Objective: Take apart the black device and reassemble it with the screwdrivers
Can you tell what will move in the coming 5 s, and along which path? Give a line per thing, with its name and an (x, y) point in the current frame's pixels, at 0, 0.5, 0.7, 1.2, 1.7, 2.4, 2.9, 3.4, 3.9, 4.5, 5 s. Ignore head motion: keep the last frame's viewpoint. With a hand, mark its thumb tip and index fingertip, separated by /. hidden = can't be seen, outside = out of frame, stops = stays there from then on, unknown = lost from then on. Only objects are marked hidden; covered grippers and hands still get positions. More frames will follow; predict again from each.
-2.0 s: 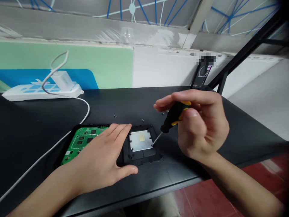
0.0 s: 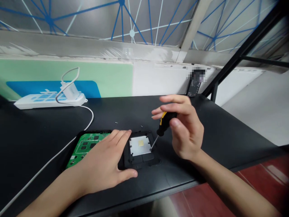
yellow and black screwdriver: (163, 125) (159, 121) (165, 117) (166, 104) (157, 107) (165, 106) (144, 118) (138, 120) (139, 120) (138, 121) (134, 122)
tiny dark screw: (151, 149) (151, 150) (151, 144) (147, 119) (139, 120) (137, 122) (137, 122) hidden hidden hidden hidden
left hand: (134, 170)/(132, 134) (136, 169)/(132, 133) (136, 169)/(131, 132) (137, 172)/(133, 133) (145, 136)/(138, 124) (139, 131)/(134, 126) (131, 171)/(129, 136) (133, 175)/(133, 137) (133, 173)/(134, 137) (135, 174)/(136, 136) (134, 174)/(133, 137)
right hand: (168, 122)/(164, 109) (155, 121)/(160, 98) (167, 110)/(172, 92) (169, 96)/(177, 92) (162, 99)/(168, 97) (168, 97)/(175, 89) (140, 118)/(143, 97) (131, 123)/(133, 103) (132, 123)/(134, 104) (133, 124)/(135, 104) (137, 122)/(128, 106)

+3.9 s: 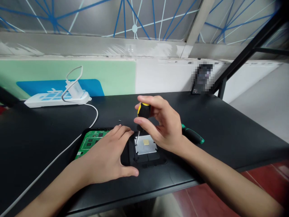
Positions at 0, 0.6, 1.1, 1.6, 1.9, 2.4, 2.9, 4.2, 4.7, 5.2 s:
yellow and black screwdriver: (142, 118) (142, 119) (138, 120) (135, 123) (135, 122) (135, 124) (136, 127) (139, 122) (141, 126) (141, 122)
left hand: (136, 170)/(138, 135) (138, 170)/(140, 133) (137, 171)/(136, 135) (140, 167)/(135, 139) (139, 166)/(138, 136) (139, 168)/(137, 140) (139, 167)/(137, 141) (139, 167)/(137, 136) (139, 167)/(137, 138) (139, 167)/(139, 135)
right hand: (136, 121)/(137, 101) (137, 121)/(138, 102) (141, 120)/(131, 103) (137, 117)/(123, 111) (122, 123)/(120, 120) (136, 117)/(122, 111) (135, 124)/(124, 118) (141, 117)/(127, 110) (143, 122)/(129, 114) (137, 120)/(132, 113)

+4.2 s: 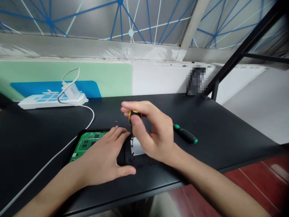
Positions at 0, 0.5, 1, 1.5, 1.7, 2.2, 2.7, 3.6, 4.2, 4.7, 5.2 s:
yellow and black screwdriver: (133, 122) (135, 126) (135, 122) (138, 124) (136, 121) (154, 108) (163, 113) (161, 126) (158, 118) stops
silver metal plate with yellow pad: (138, 147) (138, 147) (138, 147) (138, 147) (138, 147) (138, 147) (138, 147) (138, 147) (141, 145) (143, 145) (143, 142)
left hand: (135, 168)/(133, 137) (135, 168)/(133, 139) (135, 168)/(135, 136) (134, 168)/(133, 137) (135, 169)/(132, 136) (137, 165)/(133, 138) (136, 170)/(133, 135) (136, 173)/(133, 133) (138, 158)/(136, 136) (137, 152)/(138, 139) (137, 151)/(138, 140)
right hand: (135, 118)/(121, 111) (136, 122)/(123, 115) (131, 121)/(126, 114) (140, 118)/(126, 108) (130, 121)/(125, 109) (158, 95)/(158, 84) (159, 96)/(158, 91) (153, 120)/(153, 117) (147, 148)/(145, 134) (146, 157)/(144, 137) (146, 154)/(143, 136)

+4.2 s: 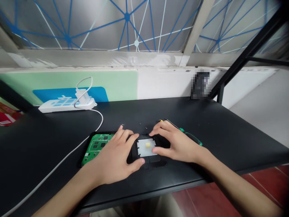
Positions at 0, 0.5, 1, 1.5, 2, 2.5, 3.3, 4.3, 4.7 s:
silver metal plate with yellow pad: (147, 147) (149, 147) (149, 144) (150, 143) (153, 145) (152, 145) (152, 146) (152, 148) (153, 146)
left hand: (143, 160)/(142, 138) (142, 153)/(143, 141) (142, 153)/(143, 143) (141, 147)/(144, 134) (141, 148)/(142, 135) (140, 149)/(142, 134) (140, 146)/(146, 133) (153, 157)/(152, 131) (143, 151)/(143, 132)
right hand: (152, 151)/(150, 136) (152, 159)/(149, 139) (151, 156)/(148, 139) (152, 155)/(153, 131) (154, 156)/(153, 130) (153, 154)/(153, 130) (151, 157)/(152, 134) (147, 155)/(147, 132) (153, 152)/(153, 129)

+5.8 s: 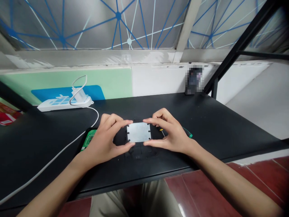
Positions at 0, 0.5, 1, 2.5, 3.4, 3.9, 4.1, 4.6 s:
yellow and black screwdriver: (161, 129) (161, 129) (161, 129) (161, 129) (161, 129) (159, 127) (160, 125) (159, 112)
silver metal plate with yellow pad: (139, 133) (137, 137) (135, 135) (139, 139) stops
green and black screwdriver: (187, 133) (187, 133) (187, 133) (187, 133) (187, 133) (180, 131) (177, 131) (170, 129)
left hand: (131, 138)/(133, 124) (134, 139)/(137, 127) (139, 144)/(137, 124) (134, 146)/(134, 137) (136, 147)/(136, 137) (136, 147)/(136, 138) (127, 135)/(131, 126) (116, 126)/(123, 124)
right hand: (145, 144)/(144, 122) (141, 149)/(138, 126) (138, 145)/(136, 122) (143, 148)/(143, 134) (144, 150)/(142, 135) (156, 116)/(155, 115) (156, 120)/(158, 117) (155, 104)/(156, 97)

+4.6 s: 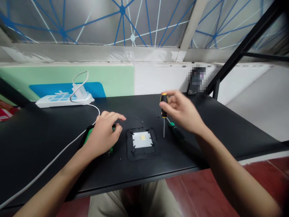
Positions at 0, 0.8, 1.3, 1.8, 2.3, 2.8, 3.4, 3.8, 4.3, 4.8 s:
yellow and black screwdriver: (164, 111) (135, 112) (158, 108) (161, 110) (160, 111) (160, 111) (160, 110) (162, 110) stops
green and black screwdriver: (175, 129) (168, 128) (164, 128) stops
left hand: (118, 124)/(125, 123) (119, 126)/(126, 125) (122, 129)/(130, 128) (127, 132)/(134, 132) (128, 133)/(135, 133) (129, 133)/(136, 133) (143, 139)/(150, 135) stops
right hand: (159, 103)/(160, 95) (132, 114)/(134, 98) (161, 99)/(162, 93) (164, 101)/(165, 97) (163, 101)/(163, 99) (162, 102)/(163, 99) (162, 101)/(163, 99) (165, 100)/(167, 96) stops

